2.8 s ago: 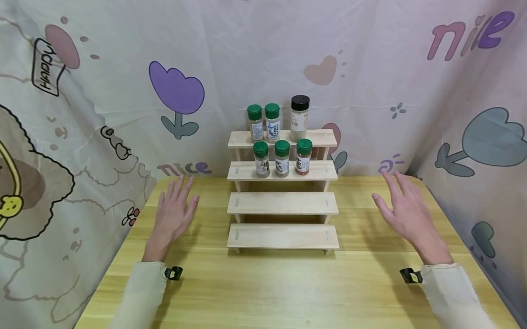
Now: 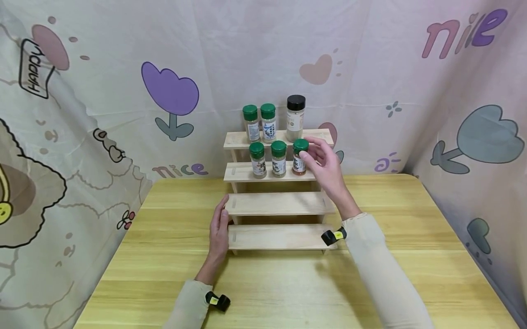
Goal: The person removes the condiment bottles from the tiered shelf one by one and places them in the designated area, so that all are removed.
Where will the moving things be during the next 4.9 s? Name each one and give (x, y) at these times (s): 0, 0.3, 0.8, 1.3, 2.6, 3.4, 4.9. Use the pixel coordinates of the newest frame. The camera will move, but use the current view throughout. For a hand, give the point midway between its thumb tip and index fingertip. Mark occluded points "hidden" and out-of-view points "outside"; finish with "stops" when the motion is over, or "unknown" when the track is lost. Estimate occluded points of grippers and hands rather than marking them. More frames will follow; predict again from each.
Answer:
green-capped bottle of red spice: (300, 157) (299, 157) (300, 157) (301, 158) (325, 180) (335, 187) (358, 182)
right hand: (299, 146) (298, 145) (298, 146) (299, 148) (328, 171) (339, 179) (362, 175)

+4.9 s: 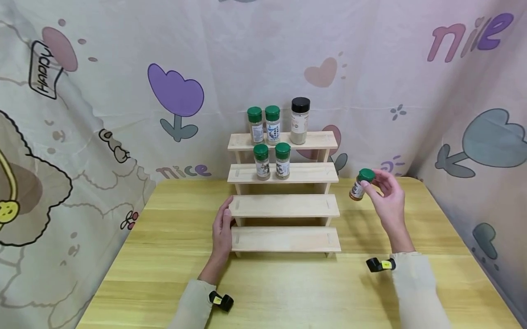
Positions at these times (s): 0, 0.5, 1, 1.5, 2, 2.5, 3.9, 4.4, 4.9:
right hand: (366, 178) (363, 176) (361, 174) (358, 175) (356, 177) (356, 179) (360, 171) (342, 169) (321, 166)

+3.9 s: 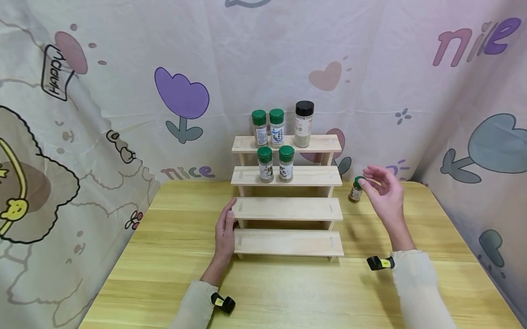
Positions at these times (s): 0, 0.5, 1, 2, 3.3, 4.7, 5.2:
green-capped bottle of beige spice: (286, 164) (286, 164) (286, 164) (286, 164) (287, 163) (320, 186) (333, 193)
right hand: (364, 174) (346, 172) (325, 169) (289, 152) (283, 152) (318, 178) (333, 186)

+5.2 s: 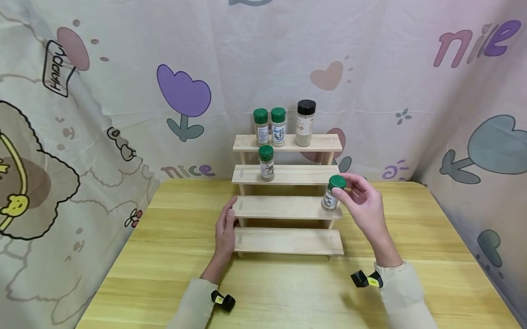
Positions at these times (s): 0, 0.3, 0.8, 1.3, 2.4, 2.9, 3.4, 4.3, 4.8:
green-capped bottle of beige spice: (333, 192) (344, 193) (356, 193) (368, 197) (382, 192) stops
right hand: (334, 185) (345, 186) (359, 186) (370, 188) (386, 185) (387, 182) (385, 183) (385, 183) (395, 179)

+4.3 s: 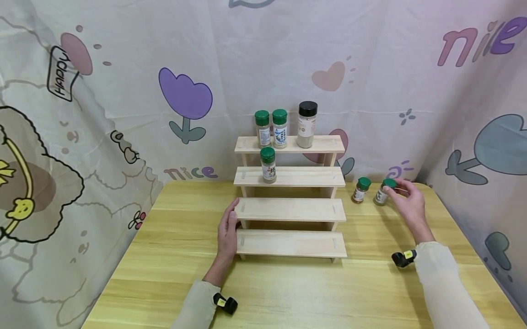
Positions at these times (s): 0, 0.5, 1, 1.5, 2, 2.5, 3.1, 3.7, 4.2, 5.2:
right hand: (389, 185) (399, 180) (399, 182) (386, 184) (363, 185) (338, 182) (303, 179) (275, 163) (263, 154) (260, 154)

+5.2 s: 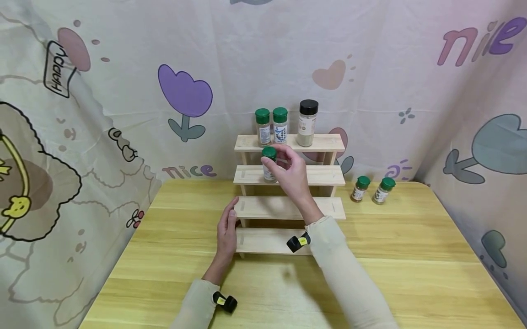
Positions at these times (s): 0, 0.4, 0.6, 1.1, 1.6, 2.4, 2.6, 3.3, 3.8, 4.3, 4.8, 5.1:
green-capped bottle of brown spice: (269, 164) (279, 169) (286, 172) (313, 183) (337, 190) (376, 198) (381, 200) (398, 200) (403, 197) (406, 192) stops
right hand: (261, 153) (272, 157) (279, 159) (308, 173) (336, 182) (379, 190) (383, 192) (401, 193) (405, 189) (408, 183) stops

